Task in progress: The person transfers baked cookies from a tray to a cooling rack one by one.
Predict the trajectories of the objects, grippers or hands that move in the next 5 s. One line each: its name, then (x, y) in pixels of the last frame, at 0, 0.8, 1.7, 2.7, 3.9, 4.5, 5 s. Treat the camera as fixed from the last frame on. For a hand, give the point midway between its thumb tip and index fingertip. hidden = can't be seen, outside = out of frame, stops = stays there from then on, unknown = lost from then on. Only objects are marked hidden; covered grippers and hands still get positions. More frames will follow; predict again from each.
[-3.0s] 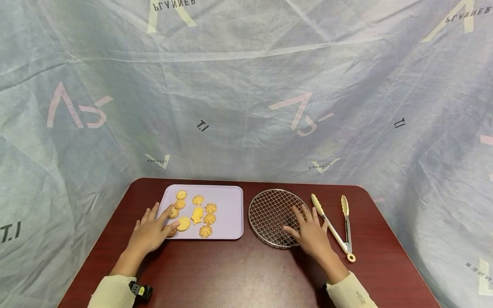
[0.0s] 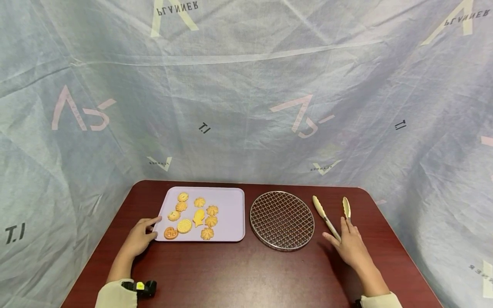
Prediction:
right hand: (335, 226) (344, 229) (342, 234) (345, 225) (345, 218) (343, 218) (339, 217)

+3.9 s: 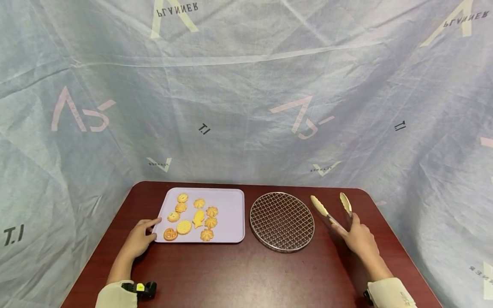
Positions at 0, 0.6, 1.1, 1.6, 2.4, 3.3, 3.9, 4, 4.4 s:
metal tongs with cream tips: (341, 222) (340, 220) (336, 220) (331, 220) (320, 220) (309, 218) (299, 218) (297, 219) (292, 220)
right hand: (345, 219) (343, 219) (339, 218) (333, 218) (323, 219) (311, 218) (301, 218) (300, 219) (296, 220)

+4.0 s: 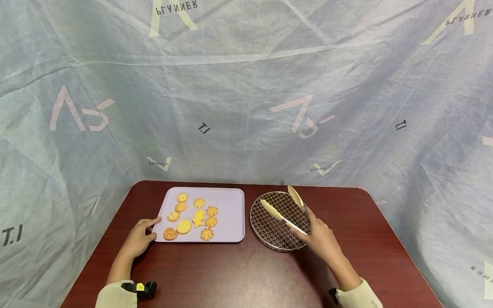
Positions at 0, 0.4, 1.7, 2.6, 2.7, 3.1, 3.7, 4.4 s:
metal tongs with cream tips: (297, 218) (292, 219) (269, 223) (256, 221) (254, 221) (249, 219) (243, 218) (239, 216)
right hand: (300, 218) (296, 220) (272, 224) (259, 221) (258, 221) (251, 219) (245, 219) (241, 216)

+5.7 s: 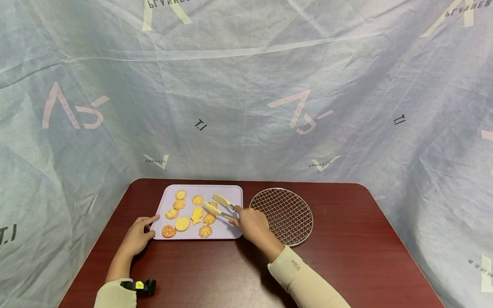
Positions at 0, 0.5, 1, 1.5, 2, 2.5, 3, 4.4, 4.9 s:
metal tongs with cream tips: (231, 212) (232, 212) (231, 215) (231, 214) (232, 212) (236, 211) (242, 211) (259, 209) (269, 209)
golden swirl cookie: (212, 206) (212, 206) (212, 206) (213, 205) (216, 202) (219, 201) (225, 200) (244, 196) (254, 196)
right hand: (234, 218) (234, 216) (232, 218) (233, 218) (234, 216) (239, 215) (243, 214) (263, 213) (273, 212)

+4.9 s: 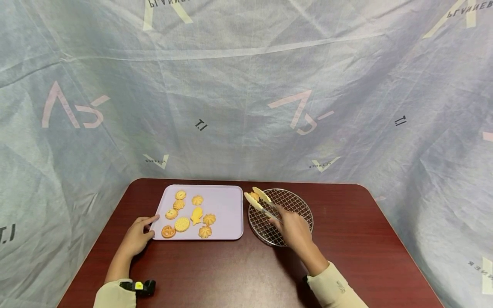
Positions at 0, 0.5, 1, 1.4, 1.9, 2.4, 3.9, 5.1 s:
metal tongs with cream tips: (269, 210) (277, 210) (282, 213) (283, 215) (283, 215) (284, 215) (269, 214) (250, 219)
golden swirl cookie: (254, 197) (262, 198) (268, 201) stops
right hand: (273, 213) (280, 214) (285, 217) (287, 219) (287, 218) (288, 217) (272, 216) (252, 221)

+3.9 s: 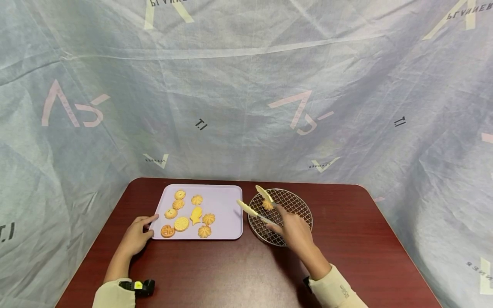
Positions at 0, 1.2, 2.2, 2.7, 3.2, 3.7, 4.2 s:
metal tongs with cream tips: (269, 214) (249, 219) (239, 221) (235, 223) (234, 223) (232, 224) (230, 225)
right hand: (271, 216) (251, 221) (242, 223) (239, 225) (237, 225) (235, 227) (234, 230)

